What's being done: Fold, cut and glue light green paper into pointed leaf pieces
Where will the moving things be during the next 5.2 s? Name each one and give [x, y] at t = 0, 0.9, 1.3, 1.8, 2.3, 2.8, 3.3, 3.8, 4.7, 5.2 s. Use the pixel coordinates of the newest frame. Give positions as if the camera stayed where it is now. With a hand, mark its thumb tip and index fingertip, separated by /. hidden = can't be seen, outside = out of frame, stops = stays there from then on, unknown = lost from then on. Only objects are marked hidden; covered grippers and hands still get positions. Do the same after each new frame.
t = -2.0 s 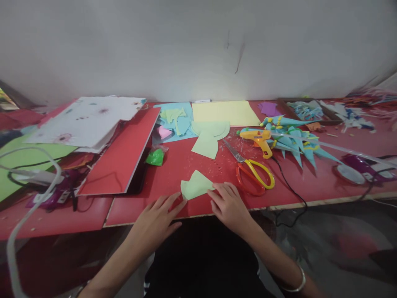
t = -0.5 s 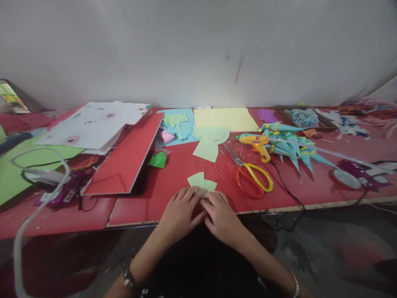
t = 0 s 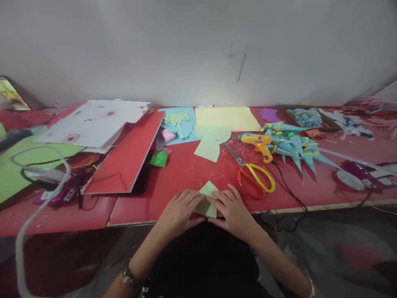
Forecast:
light green paper piece: [208, 199] [201, 197] [201, 197] [201, 197] [202, 195] [203, 194] [203, 196] [205, 196] [209, 187] [213, 184]
left hand: [203, 218]/[206, 201] [190, 206]/[187, 210] [190, 204]/[181, 212] [189, 204]/[181, 209] [185, 207]/[200, 200] [185, 208]/[198, 199] unknown
right hand: [208, 218]/[205, 198] [204, 202]/[210, 206] [203, 199]/[213, 204] [204, 197]/[211, 201] [204, 197]/[210, 200] [199, 214]/[189, 209] [213, 215]/[204, 204] [218, 205]/[214, 191] [242, 176]/[239, 177] [259, 150]/[262, 146]

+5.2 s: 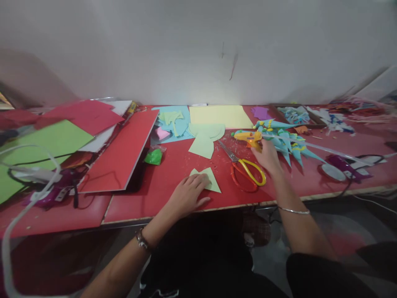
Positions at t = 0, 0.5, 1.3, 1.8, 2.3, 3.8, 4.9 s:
yellow hot glue gun: [250, 137] [252, 139] [236, 171] [237, 171] [236, 169] [231, 164] [223, 154]
right hand: [251, 146]/[254, 143] [253, 149]/[254, 145] [243, 177]/[245, 173] [247, 176]/[247, 173] [247, 173]/[248, 172] [243, 170]/[240, 164] [233, 161]/[233, 155]

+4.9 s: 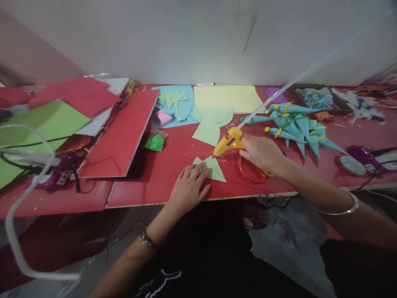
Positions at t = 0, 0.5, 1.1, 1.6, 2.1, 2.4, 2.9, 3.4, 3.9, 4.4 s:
light green paper piece: [212, 169] [212, 168] [213, 168] [212, 168] [210, 168] [210, 167] [210, 167] [206, 166] [197, 161] [195, 146]
yellow hot glue gun: [230, 142] [235, 144] [243, 156] [266, 141] [271, 129] [276, 131] [267, 131] stops
left hand: [208, 184]/[210, 170] [209, 184]/[211, 170] [208, 185]/[210, 170] [207, 184]/[210, 170] [204, 182]/[207, 169] [202, 174]/[200, 158] [202, 173]/[200, 153] [191, 170]/[190, 151] [183, 161]/[185, 161] [182, 146]/[181, 149]
right hand: [241, 149]/[241, 143] [244, 152]/[246, 146] [255, 165]/[254, 158] [262, 153]/[270, 149] [270, 139]/[268, 134] [273, 141]/[271, 139] [262, 142]/[262, 136] unknown

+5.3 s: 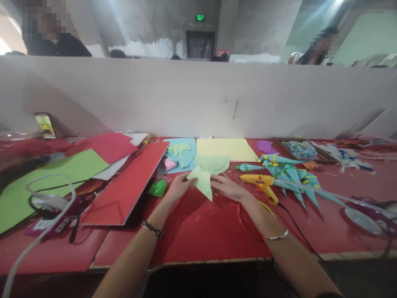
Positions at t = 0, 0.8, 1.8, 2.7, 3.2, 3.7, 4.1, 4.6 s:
light green paper piece: [202, 181] [207, 185] [209, 175] stops
left hand: [198, 178]/[199, 176] [199, 179]/[206, 181] [206, 182]/[204, 184] [194, 175]/[193, 178] [193, 175]/[190, 180] [193, 175]/[190, 178] [191, 175]/[190, 177] [191, 176]/[187, 179]
right hand: [209, 181]/[201, 179] [208, 190]/[208, 191] [210, 182]/[209, 181] [208, 185]/[207, 182] [208, 185]/[208, 184] [208, 184]/[210, 187] stops

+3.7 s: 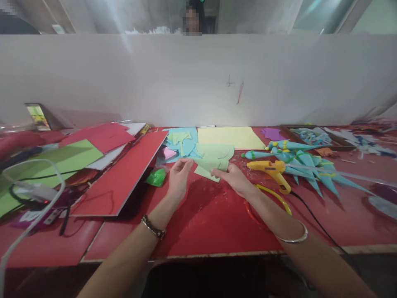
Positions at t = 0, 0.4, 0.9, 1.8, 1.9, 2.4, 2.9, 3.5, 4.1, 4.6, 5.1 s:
light green paper piece: [212, 164] [213, 164] [212, 164] [212, 163] [213, 164] [211, 167] [208, 176] [205, 181] [206, 186] [209, 192] [213, 194]
left hand: [193, 161]/[190, 165] [191, 161]/[190, 164] [190, 163]/[186, 166] [192, 162]/[191, 169] [202, 168]/[201, 169] [209, 170]/[202, 180] [206, 169]/[203, 176] [203, 168]/[203, 172] [198, 167]/[195, 168] [201, 172]/[197, 173] [205, 172]/[202, 173]
right hand: [211, 171]/[212, 175] [211, 170]/[214, 175] [212, 171]/[214, 175] [213, 169]/[214, 174] [212, 170]/[212, 173] [212, 169]/[214, 173] [208, 178]/[219, 181] [206, 184]/[209, 188] [207, 187]/[212, 191] [206, 182]/[211, 187] [208, 181]/[216, 186]

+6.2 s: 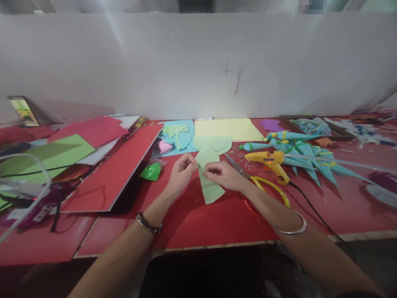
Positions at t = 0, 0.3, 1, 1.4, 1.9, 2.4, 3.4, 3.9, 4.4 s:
left hand: [197, 165]/[193, 167] [197, 166]/[192, 168] [206, 164]/[201, 168] [206, 164]/[201, 169] stops
right hand: [204, 174]/[211, 180] [204, 174]/[211, 180] [205, 170]/[211, 176] [206, 167]/[216, 173] [206, 168]/[215, 174] [206, 168]/[212, 172] [207, 163]/[209, 167] [210, 158]/[210, 164] [212, 157]/[207, 162]

